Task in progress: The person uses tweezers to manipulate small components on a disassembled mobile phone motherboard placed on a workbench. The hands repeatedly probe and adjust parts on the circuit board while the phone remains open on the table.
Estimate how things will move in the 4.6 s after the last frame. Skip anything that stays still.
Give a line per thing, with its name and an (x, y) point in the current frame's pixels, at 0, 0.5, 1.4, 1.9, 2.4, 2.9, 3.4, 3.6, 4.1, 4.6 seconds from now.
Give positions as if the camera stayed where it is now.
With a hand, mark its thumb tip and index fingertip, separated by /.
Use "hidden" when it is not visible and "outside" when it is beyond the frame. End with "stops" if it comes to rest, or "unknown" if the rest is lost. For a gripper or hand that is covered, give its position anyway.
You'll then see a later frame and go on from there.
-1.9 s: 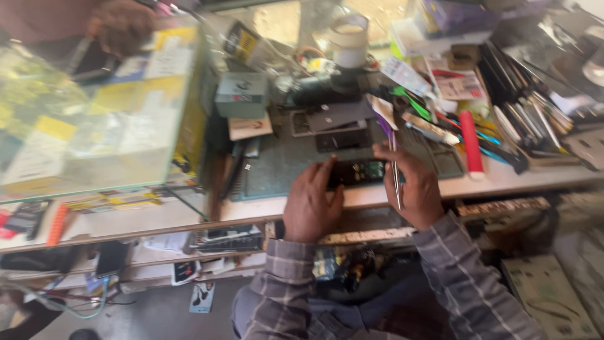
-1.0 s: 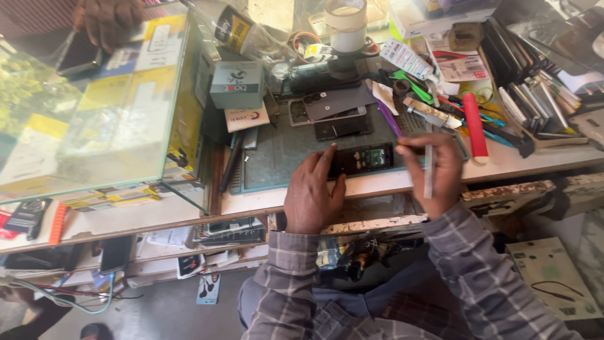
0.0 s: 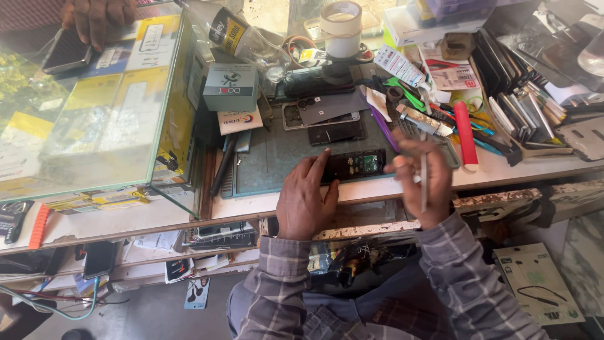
metal tweezers: (424, 181) (426, 184) (408, 189) (403, 167) (400, 164) (412, 159) (399, 160) (397, 161) (393, 161) (391, 162)
right hand: (398, 159)/(403, 145) (414, 154)/(400, 149) (387, 166)/(385, 146) (412, 155)/(425, 121) (409, 156)/(402, 136) (406, 155)/(413, 142) (399, 158)/(393, 153) (396, 158)/(388, 156) (392, 158)/(385, 156) (389, 160)/(383, 156)

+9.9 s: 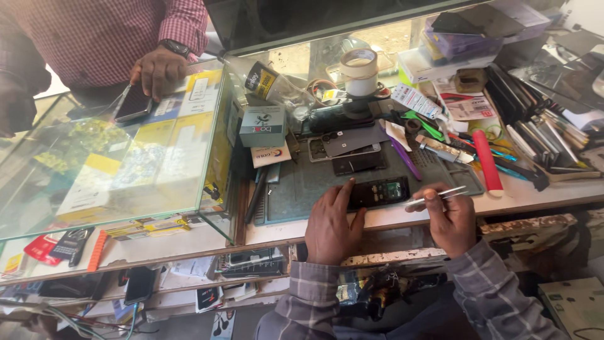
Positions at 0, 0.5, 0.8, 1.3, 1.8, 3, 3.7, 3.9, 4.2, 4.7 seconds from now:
metal tweezers: (434, 196) (442, 210) (438, 204) (462, 187) (424, 208) (436, 218) (438, 218) (443, 212) (425, 244) (436, 220)
right hand: (427, 194)/(418, 199) (419, 200)/(424, 199) (413, 195)/(418, 188) (426, 174)/(431, 172) (403, 197)/(412, 204) (425, 212)/(421, 168) (437, 209)/(452, 160) (439, 198)/(445, 167) (402, 215)/(390, 203) (434, 205)/(435, 158)

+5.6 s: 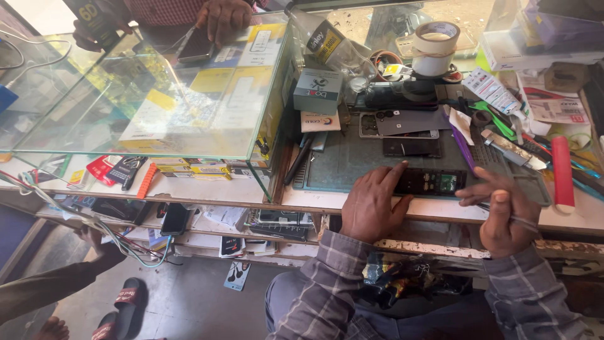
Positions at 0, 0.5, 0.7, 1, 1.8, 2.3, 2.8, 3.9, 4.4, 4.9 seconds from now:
metal tweezers: (508, 215) (539, 220) (551, 222) (568, 224) (492, 183) (489, 176) (505, 161) (472, 180) (473, 182) (475, 187)
left hand: (410, 198)/(402, 160) (410, 196)/(402, 159) (411, 196)/(403, 159) (411, 196)/(402, 159) (405, 192)/(399, 157) (410, 194)/(405, 158) (409, 195)/(403, 160) (409, 191)/(401, 159) (404, 186)/(399, 157) (400, 185)/(395, 163)
right hand: (503, 193)/(478, 173) (499, 200)/(480, 209) (544, 192)/(530, 210) (549, 194)/(525, 204) (477, 169)/(481, 185) (470, 169)/(480, 158) (492, 154)/(482, 161) (455, 173)/(457, 165) (461, 172)/(460, 164) (461, 173)/(461, 170)

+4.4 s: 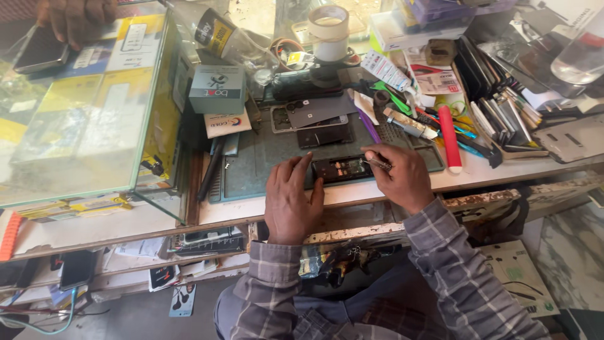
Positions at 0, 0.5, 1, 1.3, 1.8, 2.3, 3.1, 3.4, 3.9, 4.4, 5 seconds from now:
metal tweezers: (377, 163) (380, 168) (386, 158) (403, 160) (403, 167) (404, 173) (398, 154) (392, 157) (428, 155) (400, 155) (378, 174)
black phone with exposed circuit board: (341, 169) (336, 169) (335, 170) (332, 171) (332, 171) (332, 171) (332, 171) (332, 171) (325, 171) (310, 165) (309, 179)
left hand: (318, 180)/(308, 153) (314, 179)/(306, 158) (324, 182)/(311, 155) (357, 227)/(316, 150) (345, 258)/(330, 161) (362, 223)/(333, 150) (327, 185)/(308, 156) (328, 172)/(295, 152) (330, 178)/(304, 155) (302, 166)/(287, 144) (311, 168)/(288, 143)
right hand: (366, 156)/(364, 148) (366, 157)/(366, 153) (369, 157)/(375, 144) (381, 148)/(383, 140) (381, 152)/(383, 143) (385, 155)/(375, 154) (385, 153)/(385, 149) (380, 151)/(381, 157) (441, 142)/(415, 155) (383, 152)/(384, 143) (364, 178)/(364, 171)

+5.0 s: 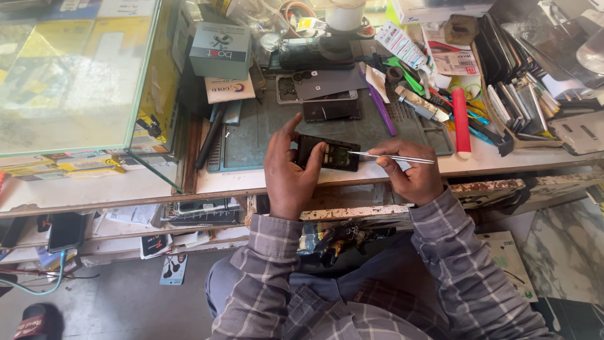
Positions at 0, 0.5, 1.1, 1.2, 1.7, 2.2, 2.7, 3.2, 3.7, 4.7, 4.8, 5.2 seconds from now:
metal tweezers: (391, 157) (381, 168) (385, 166) (380, 170) (379, 169) (393, 170) (406, 158) (418, 154) (423, 137) (396, 147) stops
black phone with exposed circuit board: (328, 154) (324, 153) (321, 156) (322, 156) (321, 158) (325, 156) (317, 144) (345, 140) (345, 139) (342, 145) (342, 148) (335, 154)
left hand: (322, 144)/(300, 115) (315, 141)/(305, 117) (313, 142)/(301, 116) (314, 142)/(302, 115) (313, 142)/(301, 116) (313, 142)/(301, 116) (312, 140)/(295, 128) (327, 159)/(310, 121) (333, 155)/(319, 129) (338, 165)/(330, 146) stops
right hand: (376, 160)/(376, 152) (363, 168)/(368, 158) (369, 170)/(369, 158) (364, 171)/(364, 162) (364, 170)/(364, 164) (375, 170)/(371, 160) (394, 160)/(386, 157) (403, 151)/(391, 151) (410, 135)/(402, 142) (384, 150)/(386, 160) (380, 150)/(384, 159) (379, 147)/(386, 157)

